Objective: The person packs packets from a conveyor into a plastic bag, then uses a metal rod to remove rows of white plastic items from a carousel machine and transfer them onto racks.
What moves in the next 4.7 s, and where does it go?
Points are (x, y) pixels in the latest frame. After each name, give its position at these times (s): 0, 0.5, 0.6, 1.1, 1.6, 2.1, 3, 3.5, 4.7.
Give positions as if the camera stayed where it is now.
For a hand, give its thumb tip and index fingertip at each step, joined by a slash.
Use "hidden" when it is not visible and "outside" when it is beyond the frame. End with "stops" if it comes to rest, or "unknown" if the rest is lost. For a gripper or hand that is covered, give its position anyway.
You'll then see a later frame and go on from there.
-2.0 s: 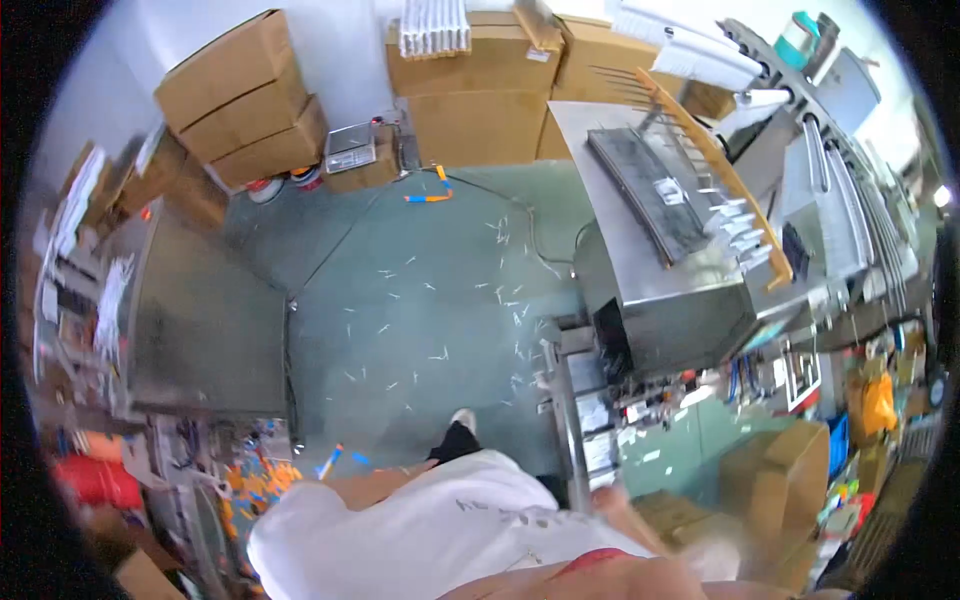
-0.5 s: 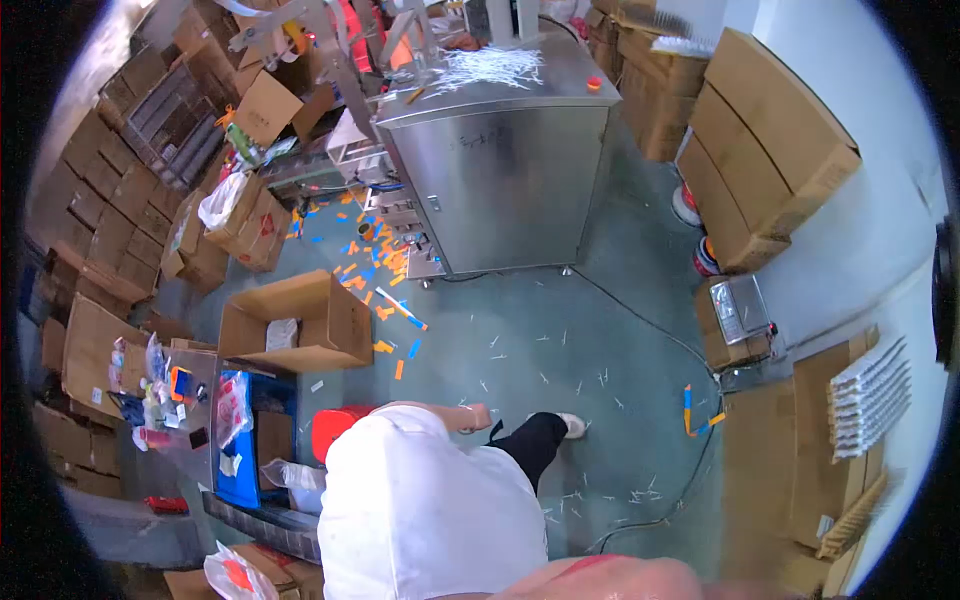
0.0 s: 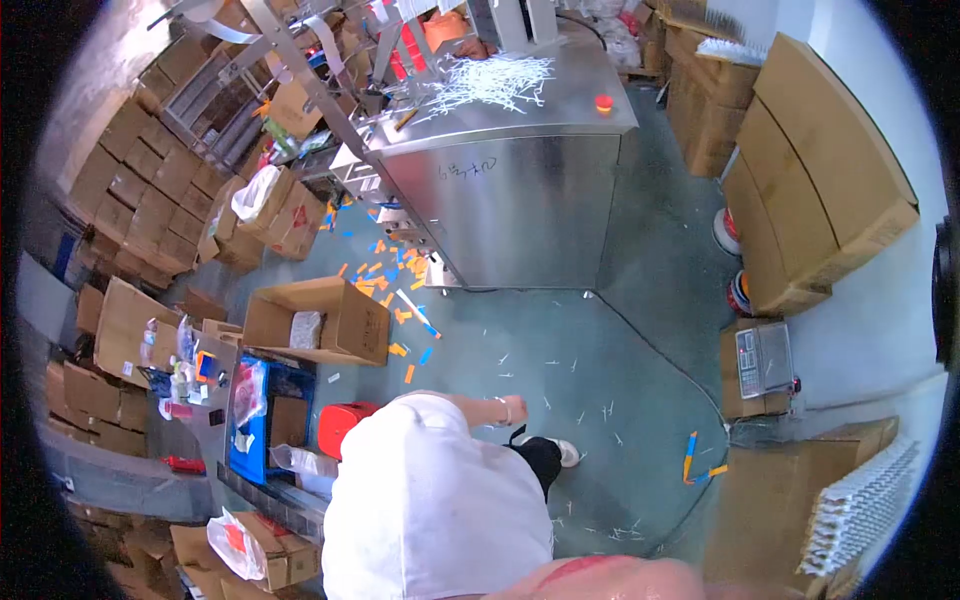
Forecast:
long row of white plastic items: hidden hidden hidden outside outside outside outside (383, 598) (371, 591)
left hand: (525, 415)/(522, 417) (592, 485)/(591, 481) (583, 539)/(584, 536) outside outside outside outside outside outside
right hand: (728, 555)/(748, 559) outside outside outside outside outside outside (168, 597)/(158, 599) (166, 590)/(161, 592)

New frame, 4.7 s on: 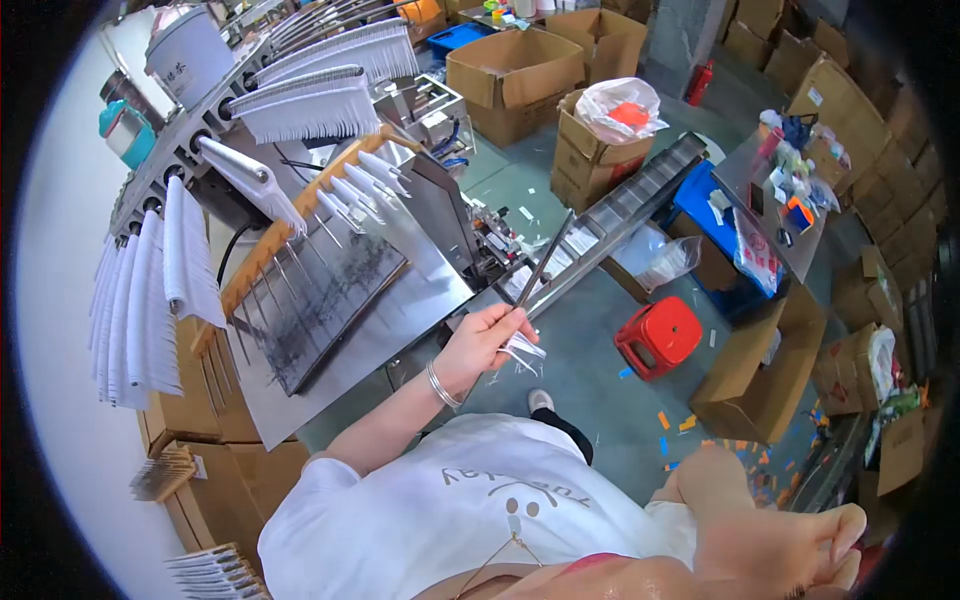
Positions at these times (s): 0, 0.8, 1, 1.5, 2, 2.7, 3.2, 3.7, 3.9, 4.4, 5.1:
metal rod: (537, 276) (460, 296) (432, 290) (397, 282) (371, 275) (395, 251) (431, 253) (421, 234) (429, 229) (471, 259) (438, 236)
long row of white plastic items: (523, 351) (466, 300) (440, 301) (417, 314) (370, 286) (395, 258) (433, 259) (423, 240) (427, 239) (467, 265) (436, 243)
left hand: (518, 313)/(529, 336) (448, 271)/(475, 277) (423, 282)/(452, 288) (310, 238)/(318, 231) (333, 224)/(338, 222) (332, 204)/(335, 201) (390, 233)/(397, 218) (382, 214)/(388, 204) (382, 210)/(387, 200) (406, 235)/(412, 226) (364, 220)/(360, 206)

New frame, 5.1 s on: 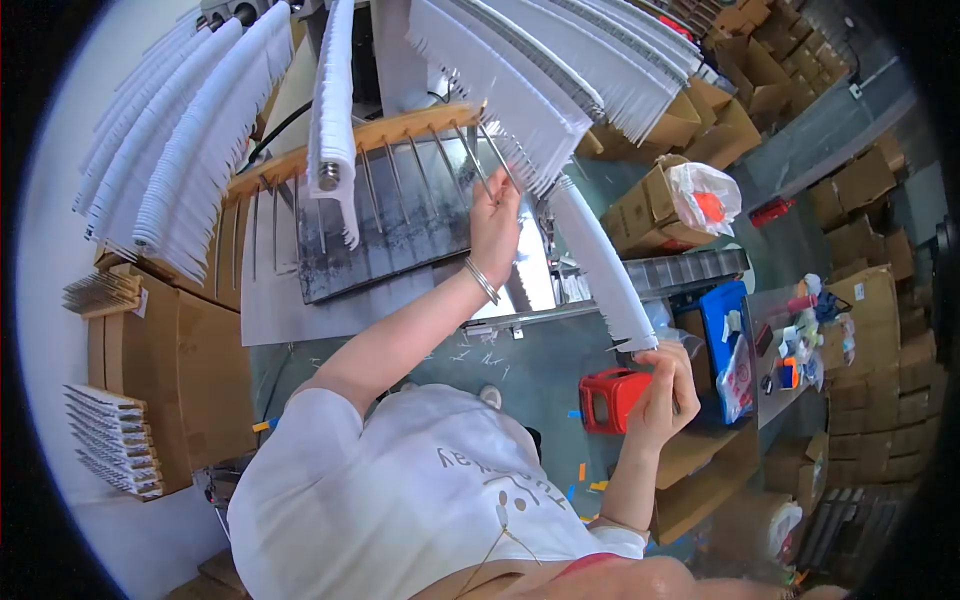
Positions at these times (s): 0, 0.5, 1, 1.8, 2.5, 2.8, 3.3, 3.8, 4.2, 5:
metal rod: (609, 262) (608, 244) (665, 333) (609, 365) (710, 276) (747, 239) (745, 143) (767, 88) (763, 76) (776, 123)
long row of white plastic items: (603, 267) (600, 249) (663, 337) (609, 367) (710, 277) (748, 241) (746, 151) (762, 98) (758, 86) (772, 130)
left hand: (515, 181)/(514, 162) (528, 167)/(524, 153) (609, 217)/(615, 230) (656, 274)/(663, 284) (696, 341)/(684, 343) (732, 288)/(724, 288) (690, 131)/(691, 120) (709, 58)/(713, 38) (701, 44)/(708, 23) (758, 86)/(763, 66)
right hand: (664, 362)/(644, 359) (651, 332)/(640, 337) (669, 444)/(674, 430) (668, 271)/(647, 278) (719, 212)/(717, 224) (756, 193)/(753, 200) (797, 162)/(789, 162) (816, 151)/(810, 139) (811, 140)/(805, 126) (807, 183)/(804, 176)

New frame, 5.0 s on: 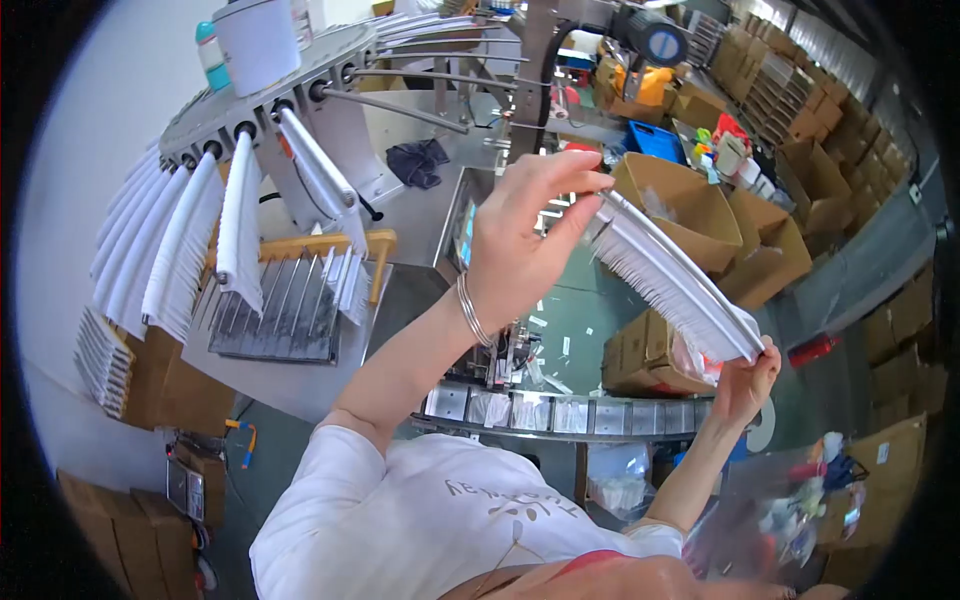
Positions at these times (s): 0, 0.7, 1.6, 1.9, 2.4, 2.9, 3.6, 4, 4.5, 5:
metal rod: (687, 265) (715, 283) (684, 340) (690, 327) (652, 265) (609, 185) (554, 163) (500, 140) (466, 127) (379, 109)
long row of white plastic items: (674, 280) (702, 295) (677, 348) (681, 336) (626, 273) (580, 206) (539, 189) (490, 164) (466, 157) (376, 130)
left hand: (587, 202)/(587, 156) (620, 264)/(611, 255) (676, 233)/(663, 222) (589, 206)/(597, 208) (525, 202)/(534, 191) (452, 140)/(461, 124) (403, 134)/(414, 108) (367, 119)/(371, 100) (362, 118)/(361, 98) (409, 196)/(361, 168)
right hand: (773, 365)/(770, 353) (779, 393)/(778, 380) (762, 437)/(757, 427) (769, 432)/(765, 422) (788, 377)/(780, 365) (765, 320)/(759, 295) (683, 260)/(682, 238) (620, 234)/(621, 210) (602, 216)/(600, 194) (498, 159)/(485, 150)

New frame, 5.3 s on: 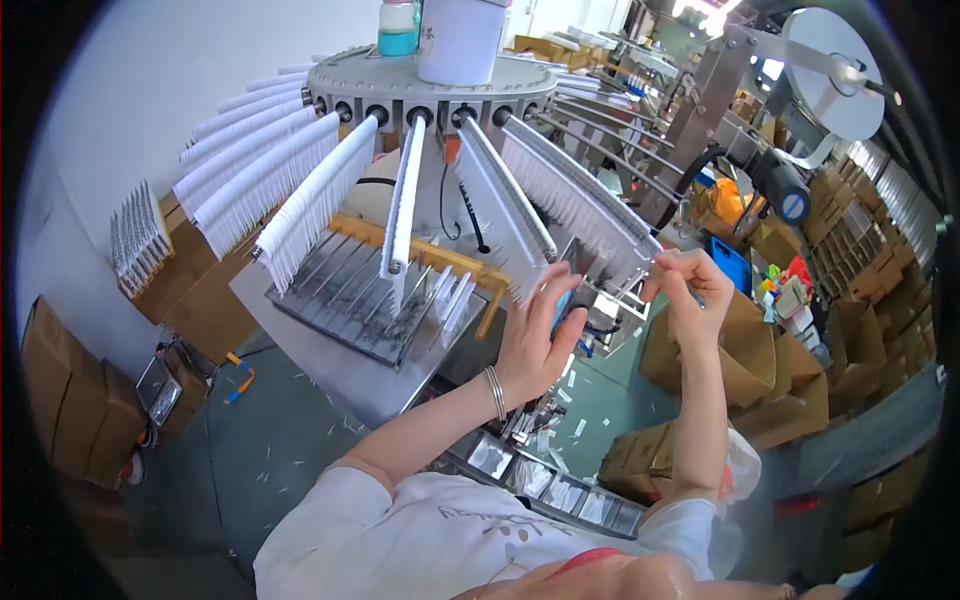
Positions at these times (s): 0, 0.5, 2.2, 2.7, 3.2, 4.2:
metal rod: (585, 180) (703, 313) (507, 567) outside hidden (259, 462)
short row of white plastic items: hidden (730, 395) outside outside hidden (268, 543)
left hand: (580, 313)/(574, 279) (638, 273)/(617, 263) (84, 401)/(103, 408) unknown
right hand: (662, 271)/(660, 265) (792, 414)/(759, 403) outside unknown

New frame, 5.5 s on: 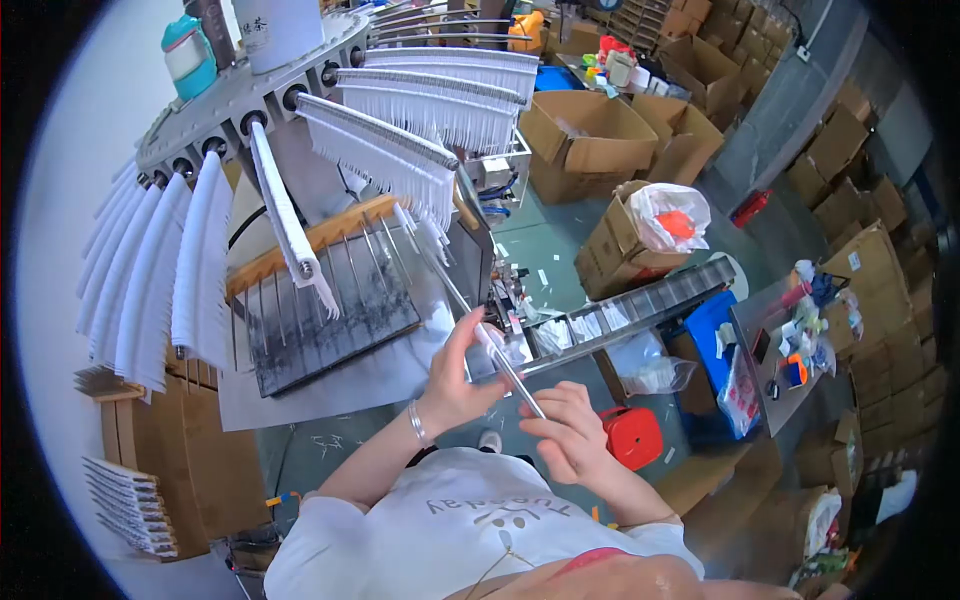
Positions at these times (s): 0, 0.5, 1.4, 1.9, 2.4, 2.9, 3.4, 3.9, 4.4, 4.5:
metal rod: (483, 333) (442, 348) (413, 314) (434, 327) (443, 313) (435, 290) (404, 363) (282, 343) (258, 344) (258, 344)
short row of white plastic items: (492, 345) (449, 364) (407, 302) (426, 316) (459, 353) (426, 286) (410, 365) (283, 357) (262, 356) (262, 356)
wooden rack with metal prongs: (322, 237) (322, 237) (322, 237) (322, 237) (322, 237) (322, 237) (322, 237) (300, 249) (297, 258) (296, 259)
left hand: (507, 365)/(485, 312) (405, 253)/(392, 228) (421, 247)/(409, 220) (423, 259)/(413, 233) (424, 297)/(429, 277) (417, 240)/(426, 237) (411, 348)/(426, 345) (252, 353)/(270, 355) (162, 358)/(184, 349) (167, 350)/(184, 330)
right hand: (534, 447)/(529, 425) (523, 449)/(507, 433) (497, 413)/(487, 406) (531, 442)/(517, 435) (533, 434)/(521, 429) (524, 387)/(515, 388) (595, 415)/(581, 417) (384, 313)/(375, 309) (457, 223)/(452, 216) (465, 220)/(462, 212)

